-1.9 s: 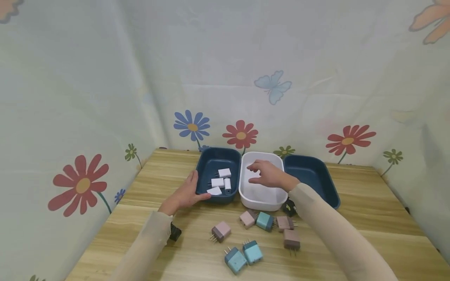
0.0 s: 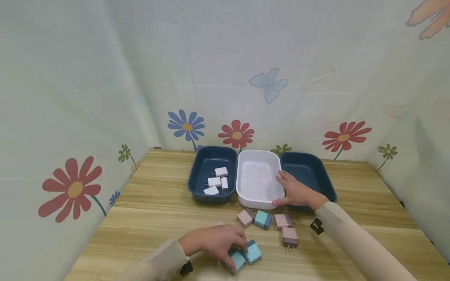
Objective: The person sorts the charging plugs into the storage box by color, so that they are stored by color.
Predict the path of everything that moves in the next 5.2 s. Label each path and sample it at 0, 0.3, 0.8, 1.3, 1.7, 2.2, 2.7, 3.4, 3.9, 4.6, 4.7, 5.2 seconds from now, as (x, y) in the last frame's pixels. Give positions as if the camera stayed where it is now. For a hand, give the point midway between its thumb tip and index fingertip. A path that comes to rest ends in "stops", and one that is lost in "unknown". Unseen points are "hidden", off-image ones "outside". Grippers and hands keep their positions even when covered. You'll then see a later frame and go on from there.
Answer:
teal charging plug: (238, 261) (237, 262) (236, 261) (240, 250) (242, 225) (242, 197) (244, 186) (249, 181) (250, 174) (250, 173) (250, 173) (251, 177)
left hand: (237, 258) (234, 260) (232, 259) (236, 247) (240, 225) (240, 198) (242, 185) (246, 181) (247, 174) (247, 173) (247, 172) (245, 169)

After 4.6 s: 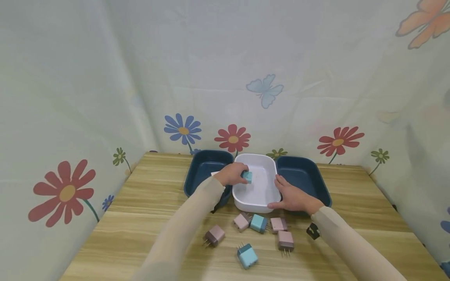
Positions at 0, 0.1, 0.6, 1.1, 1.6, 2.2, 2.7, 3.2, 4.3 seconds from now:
teal charging plug: (247, 256) (247, 256) (247, 256) (247, 256) (247, 256) (247, 256) (248, 256) (248, 256) (248, 242)
left hand: (244, 176) (244, 176) (241, 172) (243, 188) (246, 204) (248, 237) (247, 254) (244, 255) (245, 241)

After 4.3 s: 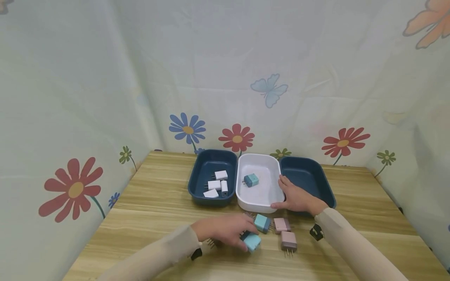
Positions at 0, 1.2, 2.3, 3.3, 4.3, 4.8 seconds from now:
teal charging plug: (252, 241) (247, 202) (252, 190) (250, 189) (257, 196) (257, 196)
left hand: (248, 240) (244, 203) (249, 189) (247, 189) (249, 202) (254, 219)

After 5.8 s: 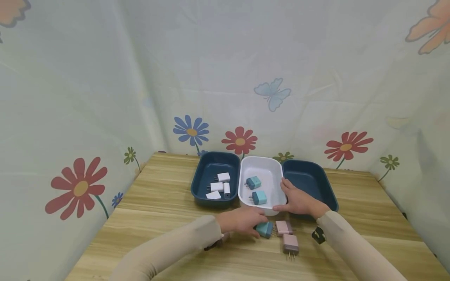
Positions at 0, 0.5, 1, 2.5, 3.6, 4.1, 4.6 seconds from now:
teal charging plug: (264, 229) (264, 231) (264, 235) (255, 198) (261, 185) (265, 187) (267, 188)
left hand: (258, 228) (257, 230) (257, 232) (249, 196) (255, 183) (259, 182) (257, 179)

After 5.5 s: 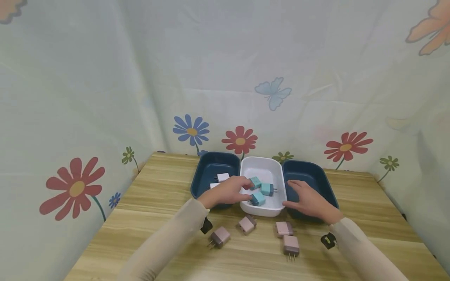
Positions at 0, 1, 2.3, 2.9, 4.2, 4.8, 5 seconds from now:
pink charging plug: (220, 237) (220, 236) (225, 228) (248, 214) (280, 188) (287, 184) (289, 185)
left hand: (248, 192) (225, 228) (223, 228) (246, 213) (277, 189) (284, 185) (287, 185)
right hand: (280, 192) (313, 198) (317, 200) (318, 200) unknown

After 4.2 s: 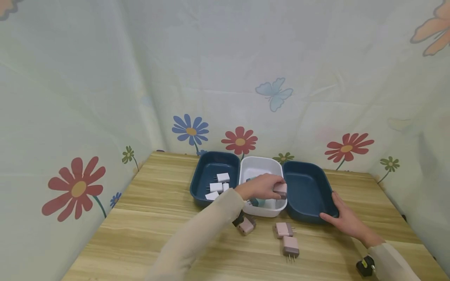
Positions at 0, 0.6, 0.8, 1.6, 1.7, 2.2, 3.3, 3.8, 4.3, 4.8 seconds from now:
pink charging plug: (280, 190) (287, 186) (290, 187) (293, 185) (293, 185) (314, 200) stops
left hand: (278, 191) (285, 186) (287, 186) (290, 186) (290, 185) (282, 178) (248, 214) (243, 223) stops

